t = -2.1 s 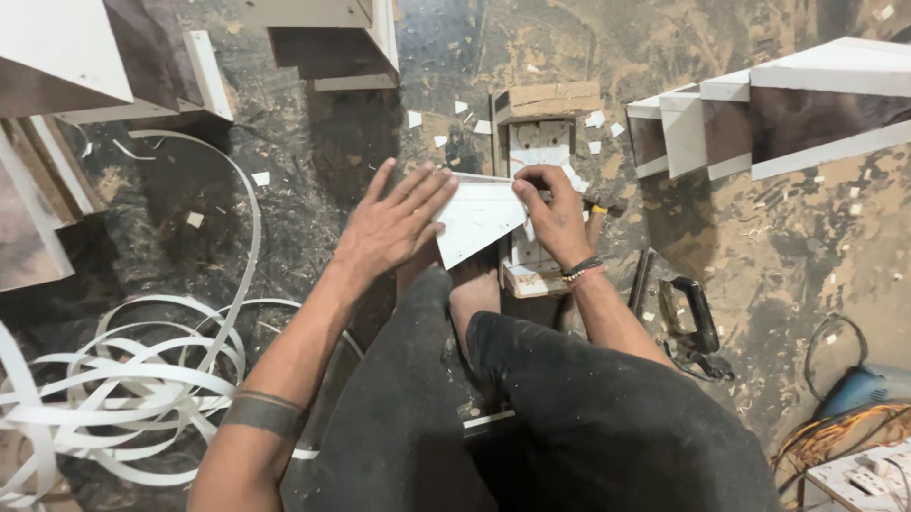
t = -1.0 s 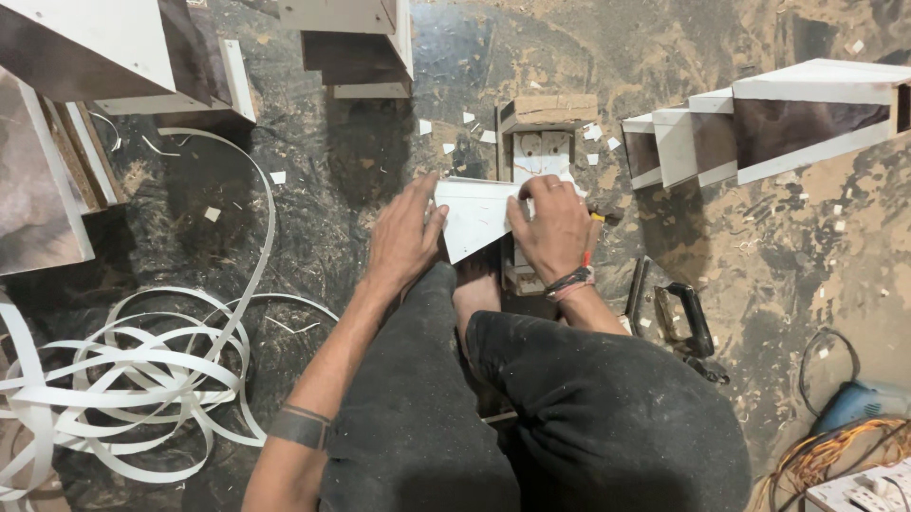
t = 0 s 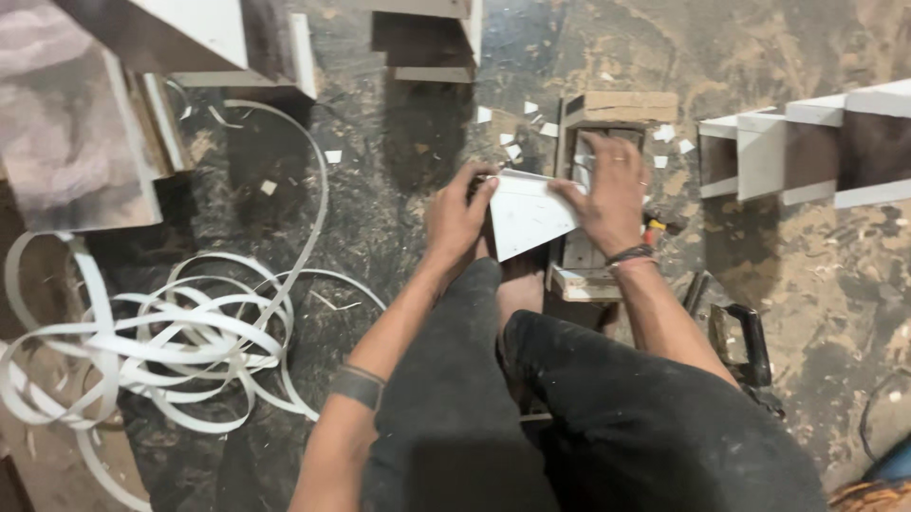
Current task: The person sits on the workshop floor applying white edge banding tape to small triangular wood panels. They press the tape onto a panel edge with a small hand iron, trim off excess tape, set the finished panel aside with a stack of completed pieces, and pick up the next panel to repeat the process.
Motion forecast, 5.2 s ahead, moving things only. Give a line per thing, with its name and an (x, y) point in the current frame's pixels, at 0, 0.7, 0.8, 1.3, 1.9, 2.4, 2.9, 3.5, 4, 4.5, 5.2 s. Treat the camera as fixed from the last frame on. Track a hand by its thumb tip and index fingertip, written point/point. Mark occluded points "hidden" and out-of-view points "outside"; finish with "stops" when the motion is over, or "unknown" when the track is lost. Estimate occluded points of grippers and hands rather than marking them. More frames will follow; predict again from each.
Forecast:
tapered wood panel piece, white and brown: (527, 210) (529, 211) (529, 211) (529, 211) (540, 185) (542, 179) (541, 177) (541, 175) (543, 173) (543, 174) (535, 168)
long white edge banding tape: (159, 338) (176, 335) (180, 336) (197, 332) (206, 332) (211, 327) (223, 324) (230, 321) (232, 320) (231, 336) (210, 338)
black-handled clothes iron: (733, 334) (733, 334) (733, 334) (733, 334) (733, 334) (733, 334) (733, 334) (733, 334) (733, 334) (731, 327) (621, 227)
left hand: (493, 181)/(490, 168) (380, 192)/(376, 174) (440, 227)/(445, 210) (457, 267)/(461, 258) (505, 203)/(503, 172) (523, 251)/(519, 224) (510, 233)/(516, 207) (531, 228)/(537, 202) (534, 222)/(539, 203) stops
right hand: (545, 187)/(585, 135) (620, 224)/(623, 217) (598, 225)/(603, 210) (609, 210)/(604, 197) (595, 202)/(599, 195) (594, 213)/(596, 207) (594, 203)/(597, 201) (593, 192)/(598, 189) (655, 228)/(658, 219) (747, 326)/(751, 338) (632, 209)/(653, 203)

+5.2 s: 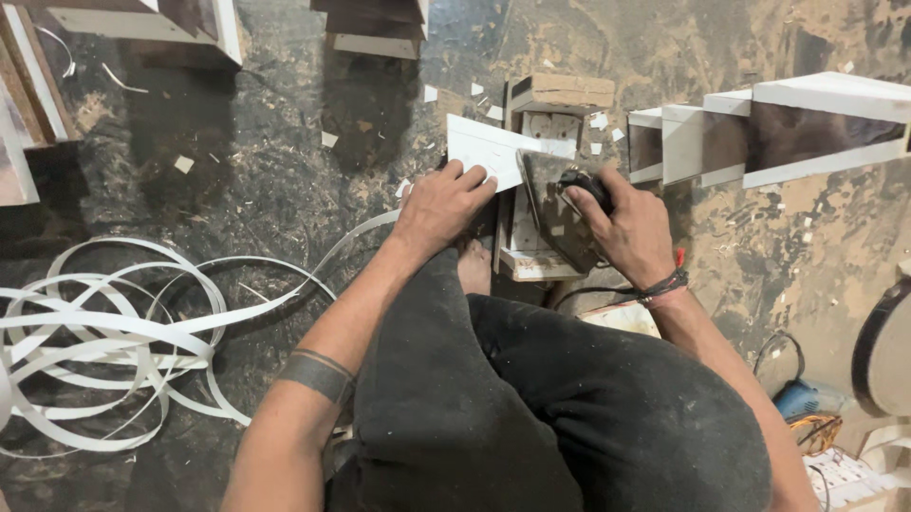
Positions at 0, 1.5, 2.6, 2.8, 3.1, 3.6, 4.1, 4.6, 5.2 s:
long white edge banding tape: (120, 330) (111, 336) (96, 334) (93, 336) (95, 335) (97, 336) (92, 339) (109, 331) (109, 331)
black-handled clothes iron: (567, 206) (535, 213) (473, 216) (471, 216) (474, 217) (477, 218) (480, 217) (483, 214) (549, 212)
left hand: (476, 200)/(490, 181) (473, 205)/(465, 193) (447, 203)/(444, 202) (447, 203)/(442, 203) (446, 200)/(443, 202) (436, 206)/(437, 204) (430, 203)/(432, 200) (423, 214)/(419, 189) (452, 217)/(448, 206)
right hand: (574, 190)/(592, 185) (544, 202)/(566, 187) (480, 202)/(514, 195) (479, 199)/(514, 196) (481, 200)/(514, 197) (479, 201)/(513, 197) (478, 200)/(512, 196) (479, 202)/(512, 194) (544, 204)/(570, 191)

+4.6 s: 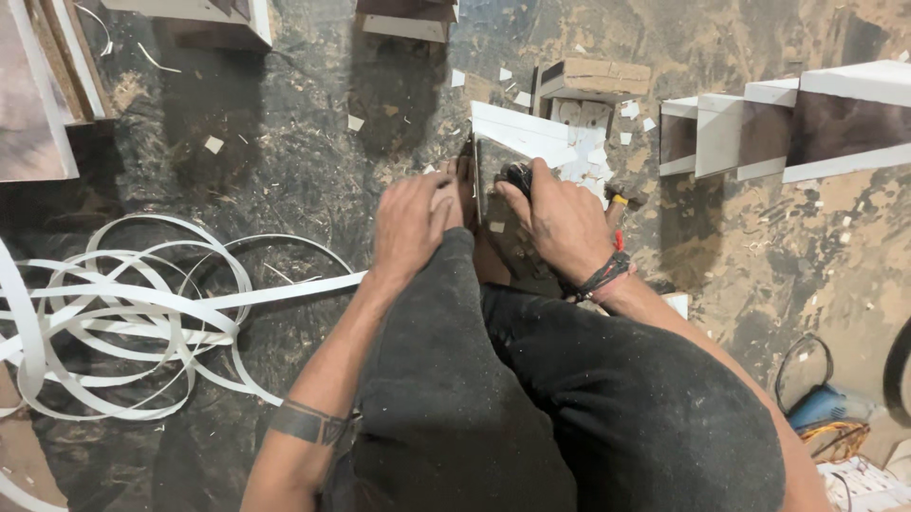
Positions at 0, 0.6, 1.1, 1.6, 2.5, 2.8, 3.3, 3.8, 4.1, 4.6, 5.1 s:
tapered wood panel piece, white and brown: (514, 132) (507, 142) (517, 146) (513, 144) (511, 144) (535, 141) (501, 148) (514, 146) (513, 145) (513, 144) (527, 136)
black-handled clothes iron: (512, 199) (580, 200) (686, 265) (698, 296) stops
left hand: (447, 200)/(443, 175) (476, 204)/(472, 193) (480, 200)/(475, 180) (471, 200)/(466, 183) (482, 199)/(471, 181) (470, 195)/(464, 186) (478, 197)/(469, 185) (480, 189)/(471, 179) (481, 187)/(473, 177) (480, 188)/(472, 177) (469, 196)/(469, 168)
right hand: (504, 190)/(538, 182) (571, 193)/(598, 180) (676, 253)/(681, 257) (647, 237)/(672, 206) (551, 164)/(553, 116) (442, 140)/(447, 100) (492, 129)/(500, 107) (617, 83)/(597, 98) (576, 162)/(571, 158) (560, 158)/(573, 163) (446, 205)/(448, 141)

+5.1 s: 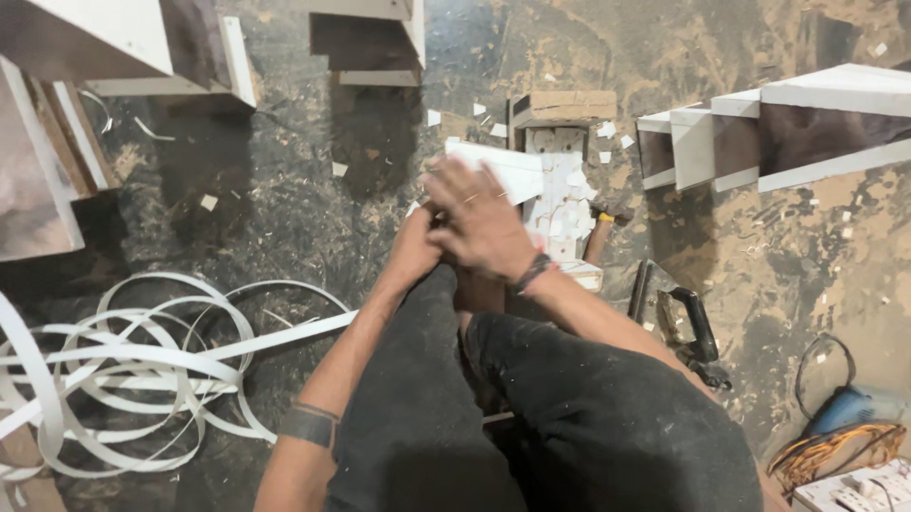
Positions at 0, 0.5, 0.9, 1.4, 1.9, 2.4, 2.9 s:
tapered wood panel piece, white and brown: (501, 169) (484, 178) (490, 178) (494, 209) (483, 201) (484, 200) (476, 204)
long white edge banding tape: (131, 364) (131, 364) (131, 364) (131, 364) (131, 364) (83, 378) (96, 396)
left hand: (455, 228)/(454, 201) (462, 223)/(455, 212) (465, 232)/(453, 196) (452, 199)/(451, 179) (374, 286)/(364, 248) (371, 332)/(367, 317) (432, 256)/(441, 243)
right hand: (432, 240)/(428, 179) (507, 162)/(537, 119) (549, 172)/(550, 140) (540, 213)/(547, 187) (526, 209)/(532, 191) (526, 207)/(533, 186) (516, 228)/(527, 185)

